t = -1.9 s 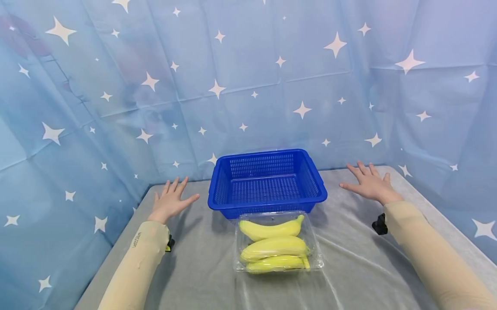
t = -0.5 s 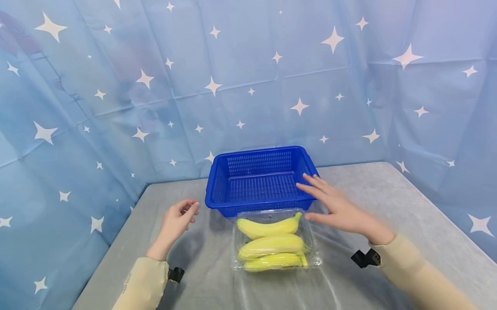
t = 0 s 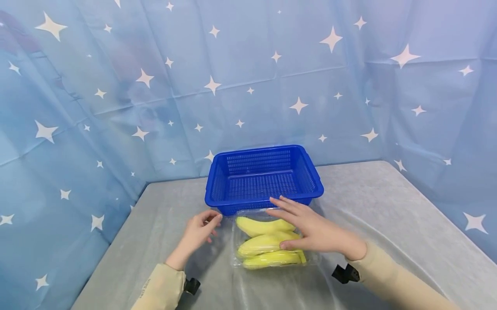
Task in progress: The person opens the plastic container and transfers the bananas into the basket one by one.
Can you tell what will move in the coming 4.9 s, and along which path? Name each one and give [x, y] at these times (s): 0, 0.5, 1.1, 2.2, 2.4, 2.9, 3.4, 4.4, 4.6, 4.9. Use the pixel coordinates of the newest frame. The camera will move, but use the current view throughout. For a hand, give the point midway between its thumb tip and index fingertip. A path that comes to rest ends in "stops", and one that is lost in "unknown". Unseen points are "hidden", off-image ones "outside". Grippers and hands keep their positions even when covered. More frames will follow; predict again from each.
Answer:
left hand: [227, 217] [238, 224] [238, 231] stops
right hand: [280, 230] [269, 248] [268, 250] [267, 246] [267, 246] unknown

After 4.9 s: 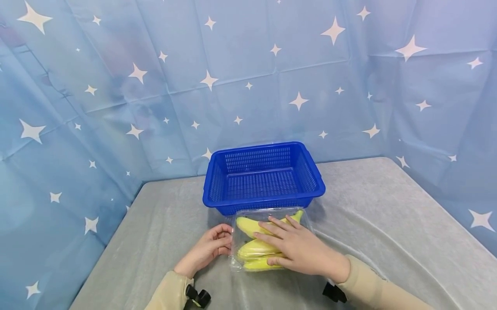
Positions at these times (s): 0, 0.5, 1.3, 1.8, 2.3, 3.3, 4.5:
left hand: [238, 236] [238, 236] [238, 237] [239, 236] [240, 236] [244, 264] [235, 269]
right hand: [267, 249] [273, 253] [280, 246] [285, 245] [285, 244] [284, 239] [291, 207]

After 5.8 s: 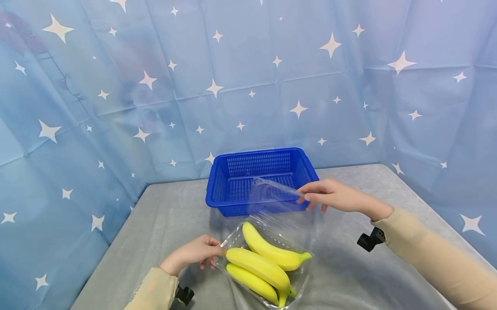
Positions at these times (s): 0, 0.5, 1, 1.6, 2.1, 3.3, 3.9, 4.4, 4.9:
clear plastic clamshell container: [273, 243] [276, 244] [280, 246] [282, 249] [283, 250] [280, 253] stops
yellow banana: [271, 252] [269, 257] [265, 258] [261, 258] [258, 257] [255, 253] stops
left hand: [226, 256] [226, 248] [228, 240] [230, 233] [234, 228] [235, 222] [232, 224] [226, 236] [224, 237]
right hand: [307, 196] [318, 200] [326, 206] [334, 219] [340, 231] [339, 248] [343, 254] stops

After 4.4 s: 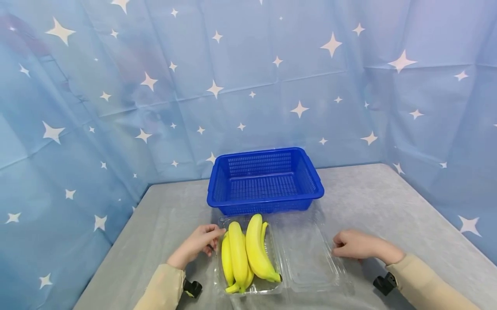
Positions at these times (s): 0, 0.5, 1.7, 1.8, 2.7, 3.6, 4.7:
right hand: [344, 254] [344, 252] [273, 242] [270, 243] [263, 248] [263, 254] [261, 253]

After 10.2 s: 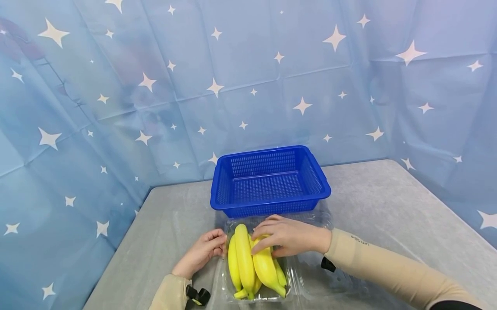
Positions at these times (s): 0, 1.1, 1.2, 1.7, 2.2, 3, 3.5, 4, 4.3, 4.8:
yellow banana: [262, 259] [260, 254] [260, 254] [258, 252] [257, 250] [256, 245] [254, 239] [249, 224] [249, 214] [248, 197]
right hand: [268, 255] [265, 248] [265, 247] [264, 245] [262, 242] [262, 238] [260, 231] [255, 216] [256, 208] [257, 194]

